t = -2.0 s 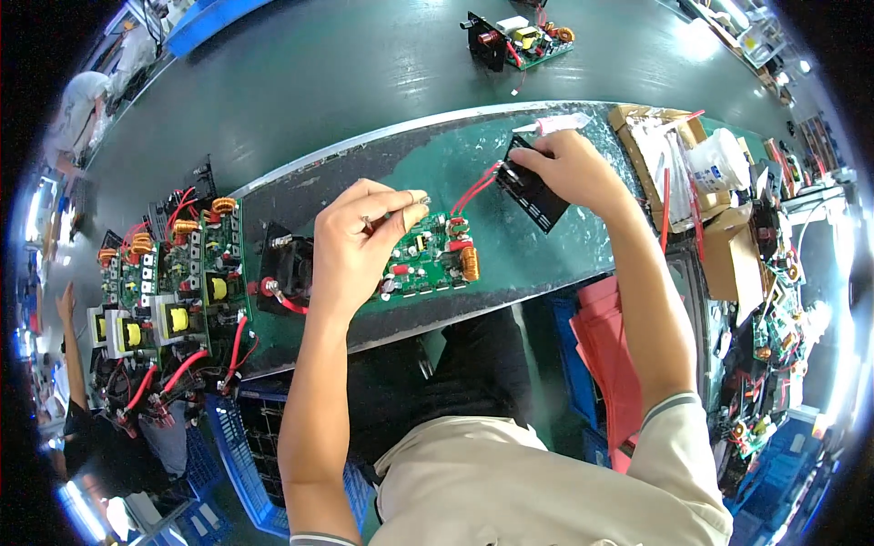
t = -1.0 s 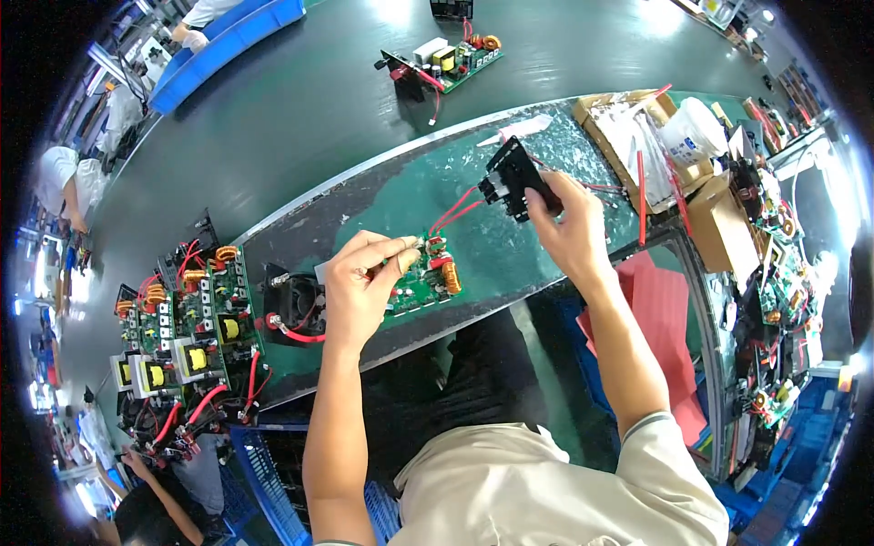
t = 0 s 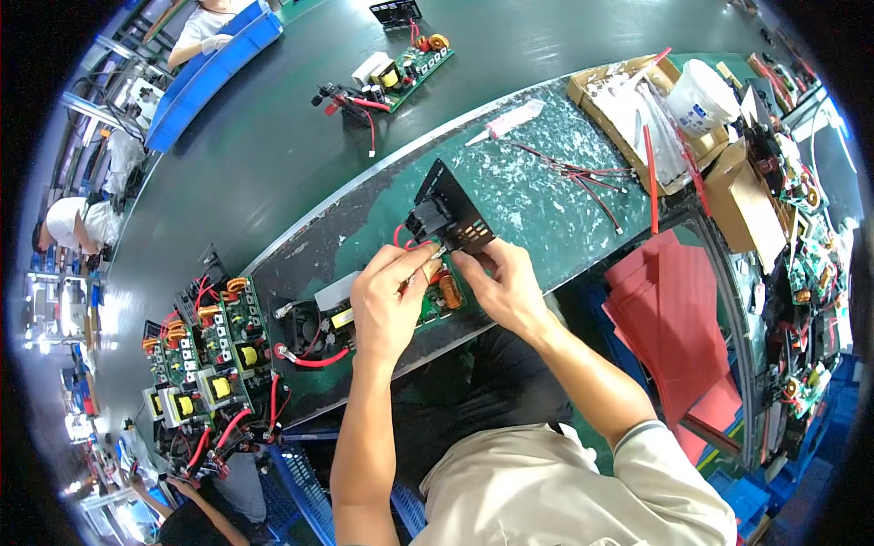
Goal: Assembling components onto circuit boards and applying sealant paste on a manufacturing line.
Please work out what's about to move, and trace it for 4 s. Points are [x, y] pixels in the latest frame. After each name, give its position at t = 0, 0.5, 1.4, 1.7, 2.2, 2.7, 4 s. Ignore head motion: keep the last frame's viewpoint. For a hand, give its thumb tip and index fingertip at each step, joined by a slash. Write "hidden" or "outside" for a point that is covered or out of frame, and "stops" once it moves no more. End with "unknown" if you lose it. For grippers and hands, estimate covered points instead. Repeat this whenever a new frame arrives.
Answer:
green circuit board with yellow transformer and red wires: [350, 311] [350, 311] [350, 311] [350, 311] [350, 311] [350, 311] [378, 303]
black vented socket panel: [451, 209] [441, 227] [450, 200] [432, 193] [433, 202] [434, 204] [412, 175]
left hand: [425, 269]/[430, 248] [425, 268]/[425, 255] [418, 273]/[425, 256] [412, 243]/[413, 230] [407, 243]/[409, 229] [408, 245]/[412, 230] [412, 326]/[368, 272]
right hand: [457, 257]/[454, 245] [451, 267]/[448, 247] [466, 242]/[472, 253] [443, 220]/[454, 207] [440, 236]/[438, 221] [445, 241]/[440, 211] [440, 324]/[426, 260]

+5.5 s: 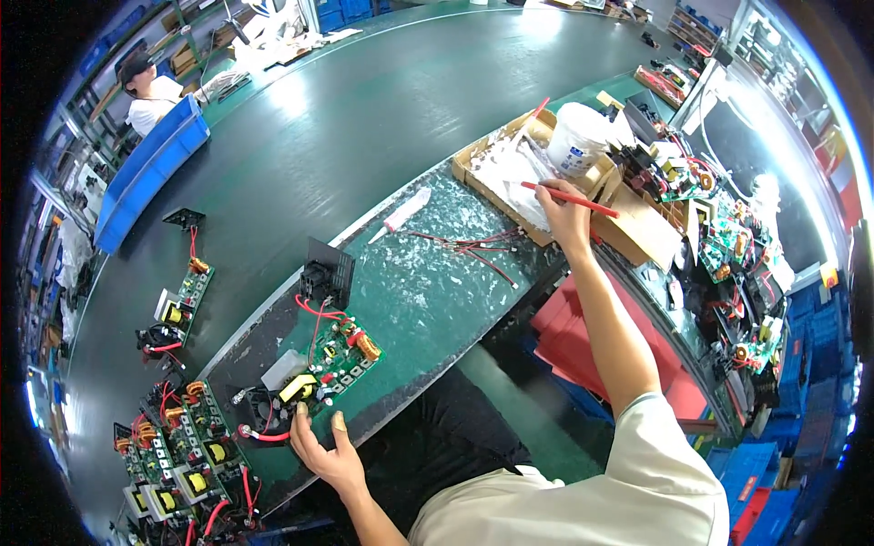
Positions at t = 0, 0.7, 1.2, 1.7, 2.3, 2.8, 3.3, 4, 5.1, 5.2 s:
red-handled brush: [569, 198] [565, 180] [579, 187] [347, 470] [339, 465] [328, 469] [319, 468] [326, 466] [539, 210] [519, 228]
left hand: [334, 416]/[300, 406] [334, 413]/[304, 403] [331, 422]/[300, 413] [371, 391]/[301, 366] [374, 389]/[298, 366] [374, 390]/[296, 366] [376, 390]/[300, 366] [376, 392]/[301, 369] [266, 398]/[223, 373] [262, 402]/[217, 378]
right hand: [541, 188]/[543, 182] [547, 187]/[540, 176] [566, 184]/[560, 175] [407, 356]/[402, 342] [386, 348]/[383, 335] [365, 373]/[361, 362] [369, 342]/[361, 329] [367, 371]/[351, 366] [568, 212]/[552, 190] [565, 202]/[552, 181]

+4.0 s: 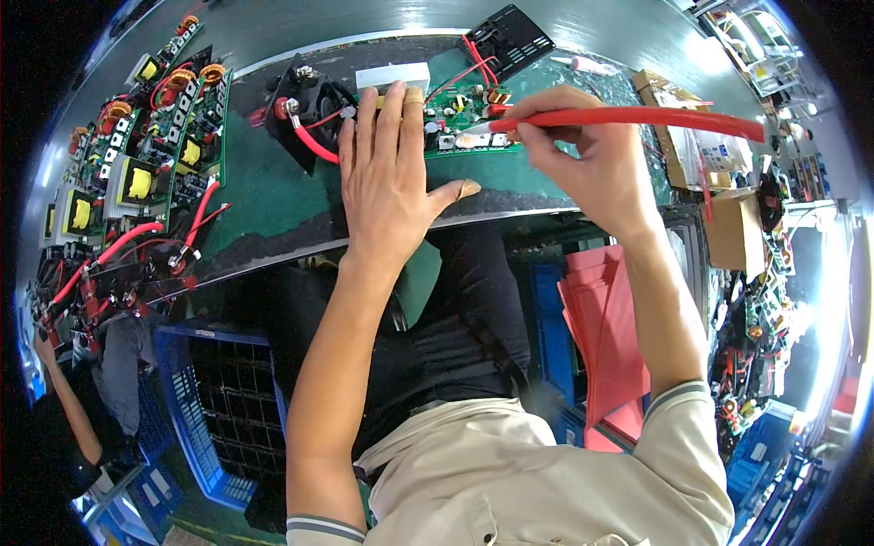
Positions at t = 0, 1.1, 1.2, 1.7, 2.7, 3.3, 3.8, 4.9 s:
green circuit board with yellow transformer and red wires: [426, 120] [430, 101] [421, 95] [435, 52] outside hidden hidden hidden
black vented socket panel: [508, 42] [508, 42] [508, 42] [512, 21] outside outside stops
red-handled brush: [617, 116] [700, 170] [706, 178] stops
green circuit board with yellow transformer and red wires: [161, 57] [161, 57] [161, 57] [161, 57] [161, 57] [115, 151] [126, 144] hidden
left hand: [467, 186]/[417, 91] [324, 109]/[283, 63] [316, 109]/[271, 63] [310, 72]/[264, 37] outside [108, 130]/[88, 157] [122, 129]/[110, 153] unknown
right hand: [529, 133]/[518, 113] [691, 184]/[689, 159] [707, 172]/[706, 150] [562, 168]/[556, 151] [468, 137]/[461, 114] [425, 160]/[424, 143] [471, 173]/[470, 151] outside

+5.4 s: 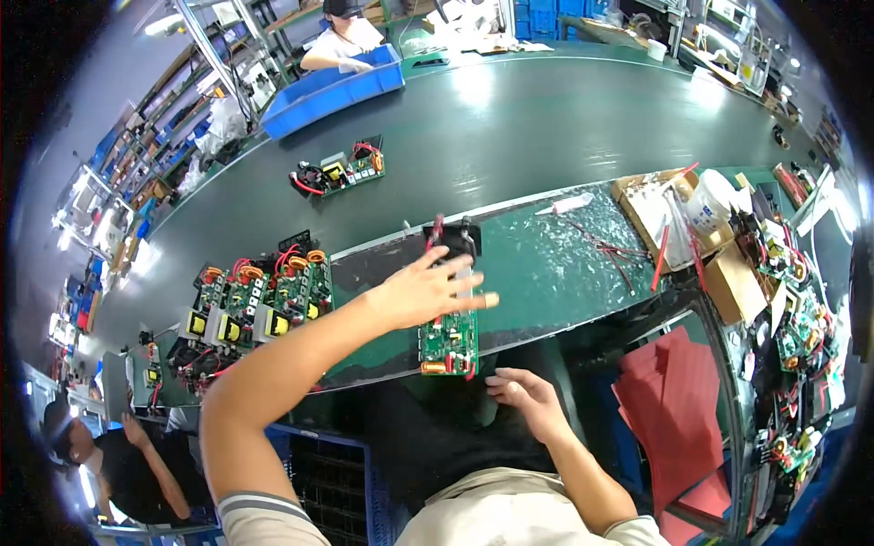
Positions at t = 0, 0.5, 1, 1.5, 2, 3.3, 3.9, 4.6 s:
green circuit board with yellow transformer and red wires: [449, 314] [450, 301] [450, 301] [450, 301] [461, 312] [466, 308] [474, 308] [474, 308]
left hand: [448, 299]/[492, 295] [340, 165]/[349, 160] [411, 246]/[425, 214] [457, 255]/[451, 232] [452, 313]/[463, 281] [442, 318]/[434, 297] [276, 282]/[279, 270] [207, 276]/[206, 263]
right hand: [507, 389]/[498, 366] [399, 391]/[372, 376] [488, 288]/[492, 269] [507, 235]/[495, 225] [424, 256]/[401, 273] [496, 358]/[490, 361] [411, 440]/[389, 391] [433, 501]/[413, 508]

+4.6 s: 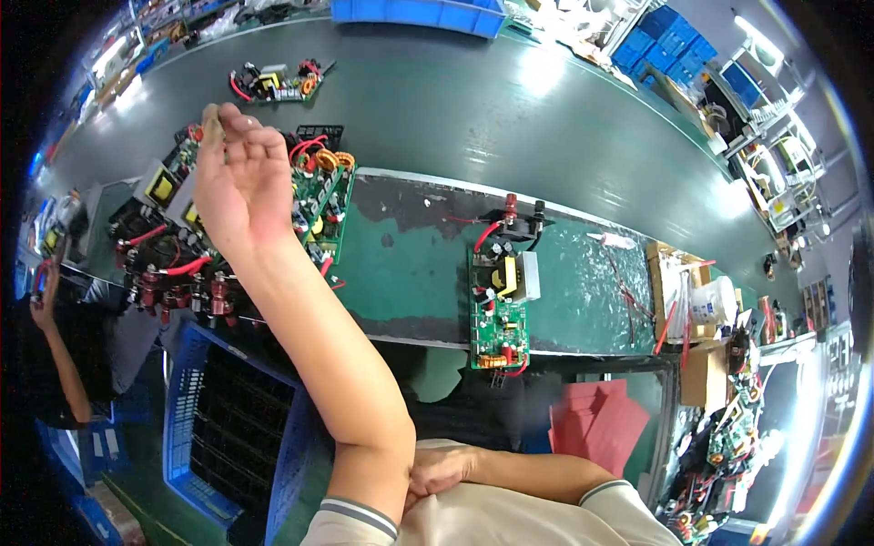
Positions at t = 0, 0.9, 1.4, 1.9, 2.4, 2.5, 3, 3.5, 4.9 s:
left hand: [208, 128]/[216, 109] [281, 198]/[286, 185] [390, 197]/[385, 178] [309, 86]/[323, 59] [474, 223]/[485, 185] [490, 205]/[492, 183] [456, 237]/[457, 221] [425, 221]/[423, 208] [467, 230]/[508, 219]
right hand: [401, 495]/[363, 492] [448, 410]/[412, 404] [455, 402]/[437, 370] [425, 421]/[376, 422] [533, 240]/[571, 189] [535, 223]/[542, 203] [527, 228]/[523, 236] [546, 231]/[531, 231] [534, 241]/[527, 225]

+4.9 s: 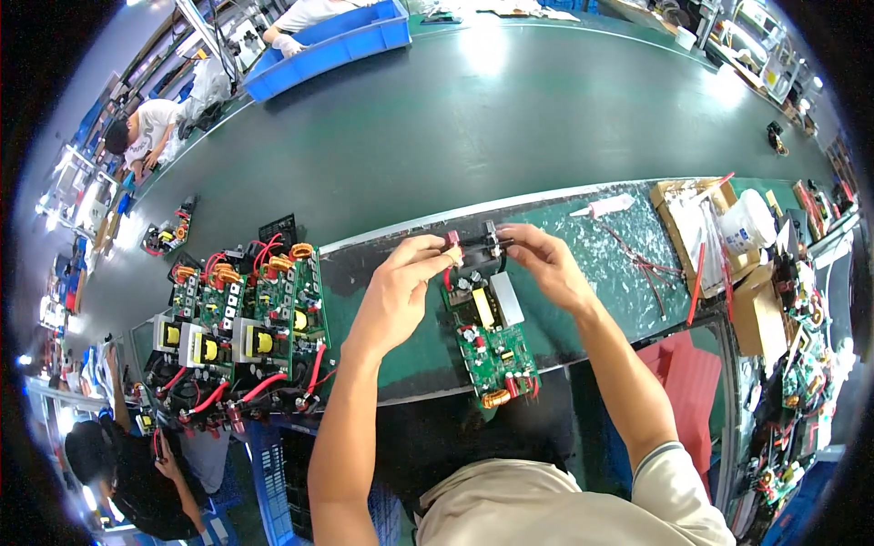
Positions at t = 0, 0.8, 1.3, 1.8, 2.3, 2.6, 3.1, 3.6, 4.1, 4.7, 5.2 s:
green circuit board with yellow transformer and red wires: [489, 328] [489, 328] [489, 328] [489, 328] [489, 328] [489, 328] [489, 328] [489, 328] [489, 328] [489, 328] [511, 345]
left hand: [424, 278]/[459, 250] [417, 261]/[451, 237] [373, 255]/[364, 225] [347, 336]/[338, 309] [227, 259]/[225, 236] [183, 249]/[184, 223] [245, 280]/[244, 252] [190, 283]/[184, 243] [190, 261]/[188, 231] [483, 251]/[455, 200] [503, 345]/[498, 303]
right hand: [510, 251]/[498, 235] [515, 265]/[505, 252] [525, 254]/[517, 243] [548, 334]/[544, 339] [392, 469]/[370, 455] [402, 487]/[375, 508] [396, 468]/[363, 443] [430, 484]/[395, 497] [419, 510]/[391, 512] [541, 306]/[534, 300] [422, 294]/[408, 319]

